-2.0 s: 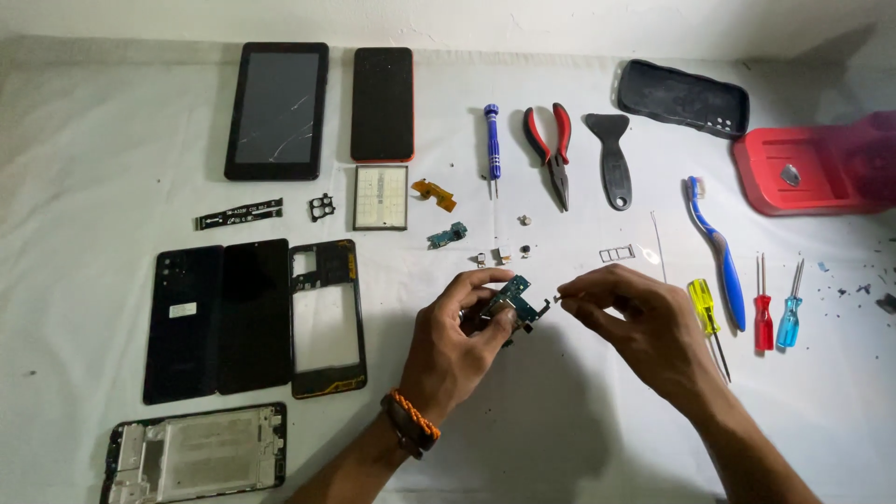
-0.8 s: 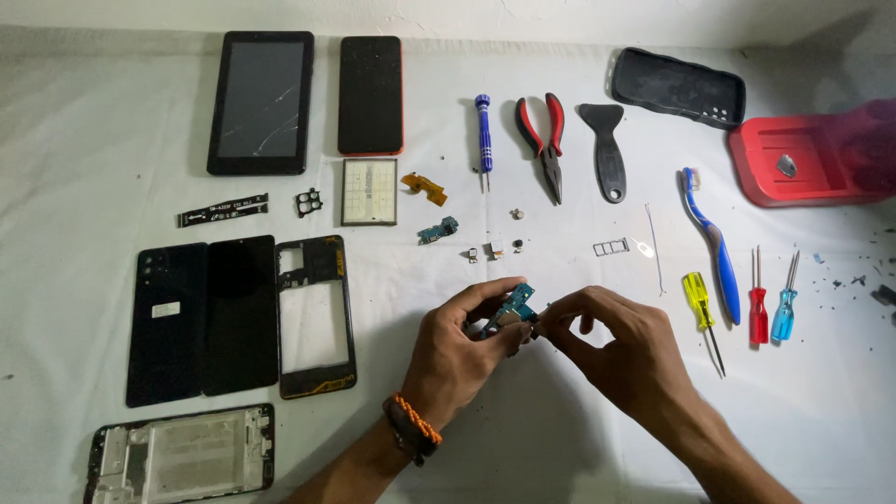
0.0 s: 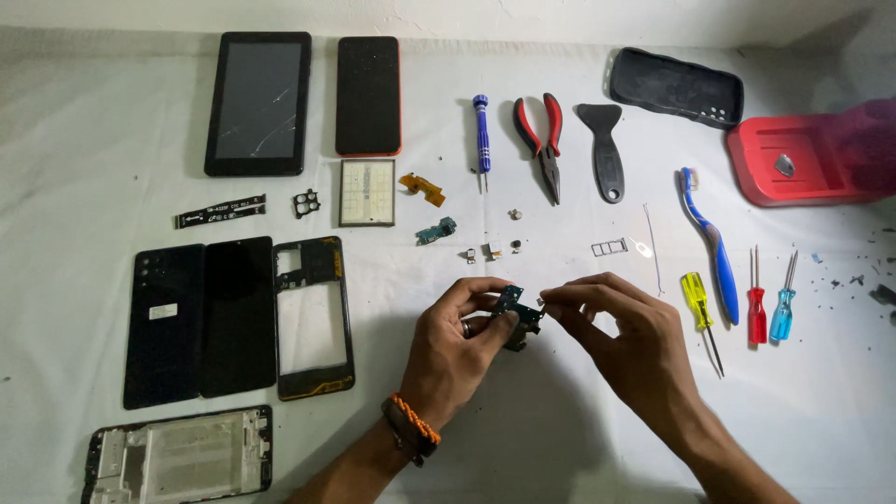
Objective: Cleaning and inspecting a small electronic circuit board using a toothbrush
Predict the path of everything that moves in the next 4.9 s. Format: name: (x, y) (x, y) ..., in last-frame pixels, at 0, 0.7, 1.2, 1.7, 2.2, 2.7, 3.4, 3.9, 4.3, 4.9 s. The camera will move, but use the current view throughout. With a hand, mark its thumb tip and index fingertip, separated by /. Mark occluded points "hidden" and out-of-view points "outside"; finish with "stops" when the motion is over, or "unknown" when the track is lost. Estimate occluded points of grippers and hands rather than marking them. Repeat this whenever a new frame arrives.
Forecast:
teal phone circuit board: (510, 312) (513, 291) (514, 289) (516, 300) (509, 301) (504, 313) (501, 317) (495, 320) (496, 321) (504, 321)
tiny camera module with flex connector: (540, 301) (592, 275) (564, 294) (558, 293) (541, 298) (529, 309) (529, 312) hidden hidden hidden
left hand: (516, 316)/(511, 289) (516, 317)/(518, 319) (508, 321)/(519, 303) (509, 309)/(504, 299) (498, 303)/(484, 297) (512, 322)/(508, 285) (518, 320)/(506, 301) (518, 319)/(499, 306) (515, 320)/(494, 309) (521, 319)/(510, 309)
right hand: (549, 312)/(543, 298) (601, 286)/(599, 272) (573, 310)/(568, 297) (566, 308)/(563, 295) (554, 319)/(544, 301) (539, 327)/(533, 315) (538, 329)/(531, 317) (532, 335)/(527, 323) (533, 330)/(540, 317) (541, 325)/(545, 315)

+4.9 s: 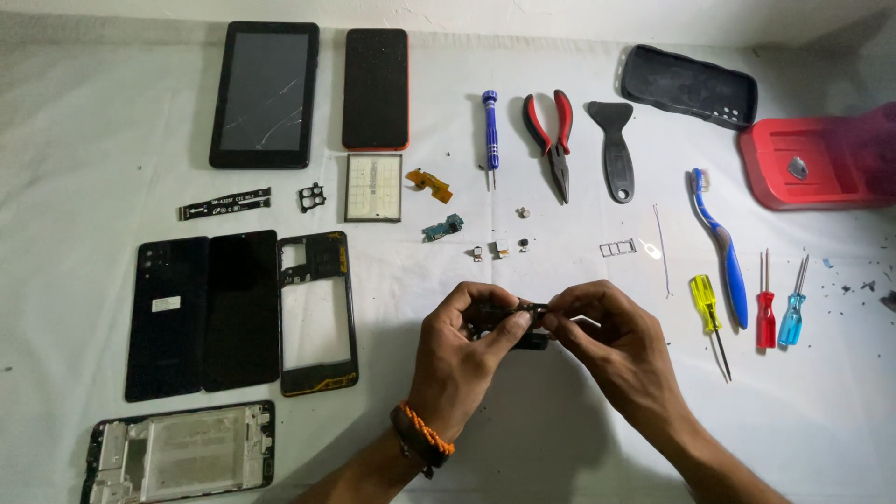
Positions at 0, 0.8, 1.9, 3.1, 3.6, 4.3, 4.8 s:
teal phone circuit board: (511, 319) (507, 307) (505, 298) (516, 305) (462, 270) (460, 264) (482, 271)
larger silver and black camera module: (497, 251) (497, 251) (497, 251) (497, 251) (497, 251) (496, 245) (532, 296)
left hand: (528, 317)/(517, 307) (511, 308)/(508, 275) (511, 310)/(488, 276) (521, 320)/(514, 274) (464, 274)/(443, 244) (463, 275)/(442, 238) (485, 283)/(470, 235)
right hand: (548, 324)/(552, 313) (570, 313)/(574, 303) (581, 311)/(576, 314) (566, 326)/(566, 313) (577, 312)/(565, 307) (510, 249)/(505, 232) (541, 305)/(538, 284)

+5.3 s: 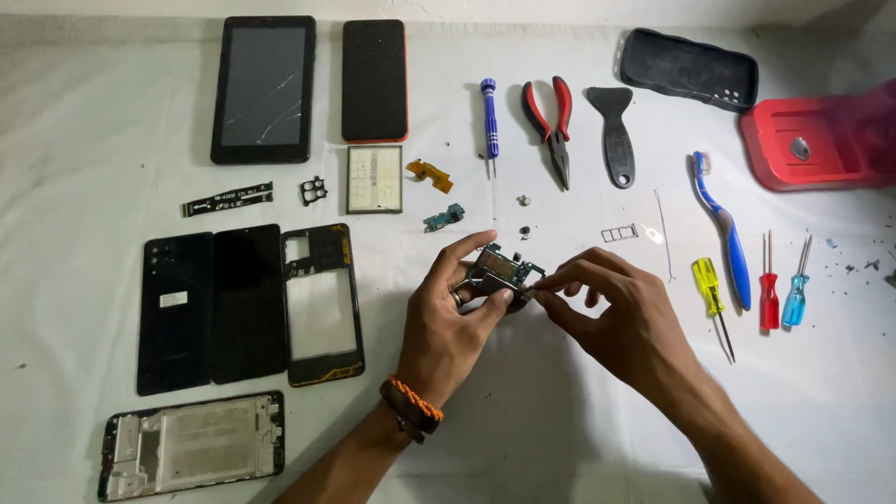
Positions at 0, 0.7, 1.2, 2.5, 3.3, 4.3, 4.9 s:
teal phone circuit board: (501, 272) (502, 276) (495, 275) (527, 303) (514, 292) (520, 293) (536, 295)
larger silver and black camera module: (528, 293) (525, 296) (516, 299) hidden hidden (516, 274) (512, 288)
left hand: (502, 292)/(487, 231) (522, 304)/(497, 234) (514, 304)/(489, 237) (528, 309)/(525, 267) (515, 290)/(519, 279) (522, 301)/(507, 293) (531, 314)/(527, 285)
right hand: (533, 301)/(539, 288) (533, 301)/(540, 291) (528, 309)/(539, 288) (559, 295)/(549, 282) (552, 296)/(541, 272) (544, 304)/(538, 288) (559, 289)/(555, 265)

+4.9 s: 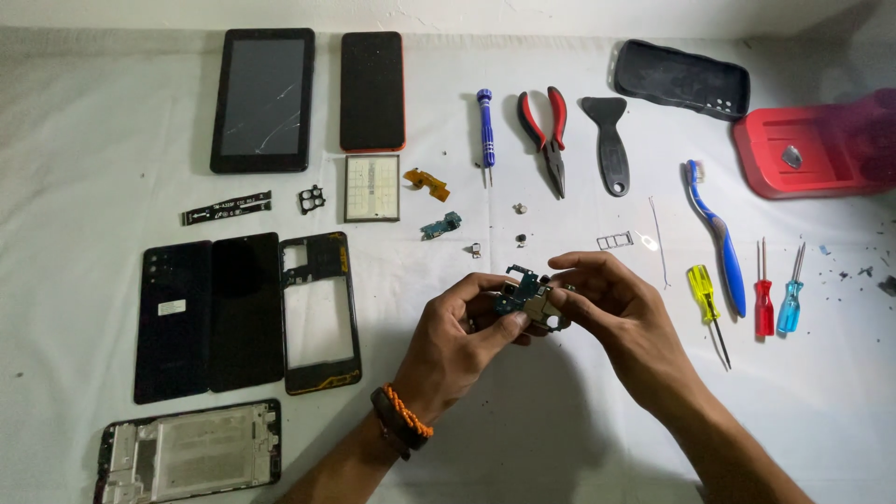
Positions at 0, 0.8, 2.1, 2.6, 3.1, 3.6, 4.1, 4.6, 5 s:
teal phone circuit board: (531, 300) (505, 277) (513, 287) (518, 293) (520, 294) (522, 295) (519, 301) stops
tiny camera module with flex connector: hidden (562, 290) (575, 269) (570, 280) (566, 295) (560, 301) (538, 306) hidden hidden
larger silver and black camera module: (507, 293) (480, 274) (491, 279) (499, 286) (500, 287) (500, 288) (505, 294) hidden hidden
left hand: (526, 317)/(522, 290) (499, 295)/(492, 271) (505, 303)/(502, 275) (513, 310)/(510, 280) (514, 315)/(511, 286) (516, 311)/(513, 286) (522, 319)/(519, 292) (529, 325)/(525, 298) (527, 322)/(527, 308)
right hand: (554, 293)/(550, 269) (573, 297)/(572, 283) (576, 283)/(580, 264) (571, 288)/(561, 263) (575, 303)/(564, 284) (574, 307)/(564, 305) (547, 319)/(543, 305) (545, 312)/(536, 302) (538, 316)/(543, 315)

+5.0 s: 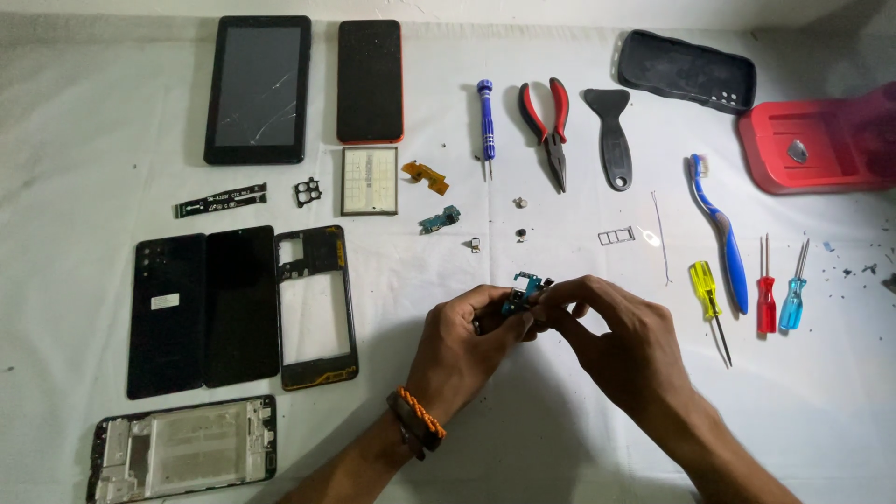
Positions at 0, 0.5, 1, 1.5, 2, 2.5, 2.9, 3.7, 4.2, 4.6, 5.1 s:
teal phone circuit board: (521, 301) (521, 301) (520, 302) (532, 297) (535, 299) (533, 299) (483, 272) (505, 294) (484, 280) (506, 288) (506, 295)
larger silver and black camera module: hidden hidden hidden hidden hidden hidden (469, 258) (504, 272) (486, 256) (512, 270) (518, 278)
small black camera module: (521, 234) (521, 234) (521, 234) (521, 234) (521, 234) (521, 234) (521, 234) (522, 247) (523, 249) (531, 283) (523, 292)
left hand: (529, 317)/(529, 303) (531, 315)/(531, 299) (532, 315)/(532, 307) (523, 308)/(527, 300) (521, 306)/(526, 300) (525, 305)/(526, 287) (486, 282)/(487, 253) (502, 303)/(505, 259) (483, 287)/(484, 244) (499, 299)/(507, 253) (511, 309)/(515, 260)
right hand: (540, 311)/(545, 310) (541, 309)/(544, 312) (542, 309)/(538, 307) (549, 308)/(547, 278) (547, 304)/(546, 282) (551, 301)/(545, 273) (574, 265)/(568, 250) (531, 251)/(531, 240) (526, 255)/(526, 241) (538, 290)/(530, 275) (534, 300)/(527, 292)

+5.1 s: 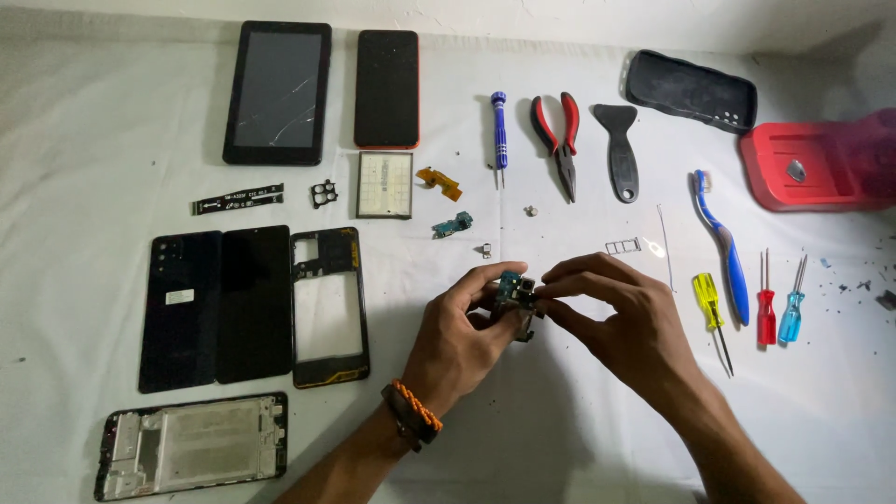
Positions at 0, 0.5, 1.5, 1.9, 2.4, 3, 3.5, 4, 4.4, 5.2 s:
teal phone circuit board: (514, 301) (514, 303) (516, 305) (509, 305) (508, 304) (516, 306) (511, 307) (511, 303) (481, 273) (475, 265)
larger silver and black camera module: (526, 284) (530, 287) (530, 289) (524, 295) (522, 294) (532, 295) (528, 297) (527, 291) (486, 258) (481, 249)
small black camera module: (533, 297) (532, 299) (533, 302) (526, 308) (533, 308) (537, 309) (536, 311) (532, 303) (552, 284) (535, 278)
left hand: (519, 314)/(523, 267) (522, 315)/(527, 270) (528, 314)/(530, 270) (526, 322)/(528, 280) (521, 320)/(528, 282) (530, 323)/(537, 276) (527, 320)/(532, 286) (531, 316)/(528, 273) (489, 286)/(483, 238) (476, 282)/(474, 229)
right hand: (542, 306)/(535, 298) (543, 309)/(538, 302) (545, 310)/(540, 303) (535, 317)/(532, 308) (544, 316)/(542, 302) (544, 316)/(551, 303) (540, 318)/(546, 307) (537, 313)/(537, 298) (552, 291)/(556, 279) (540, 256)/(535, 240)

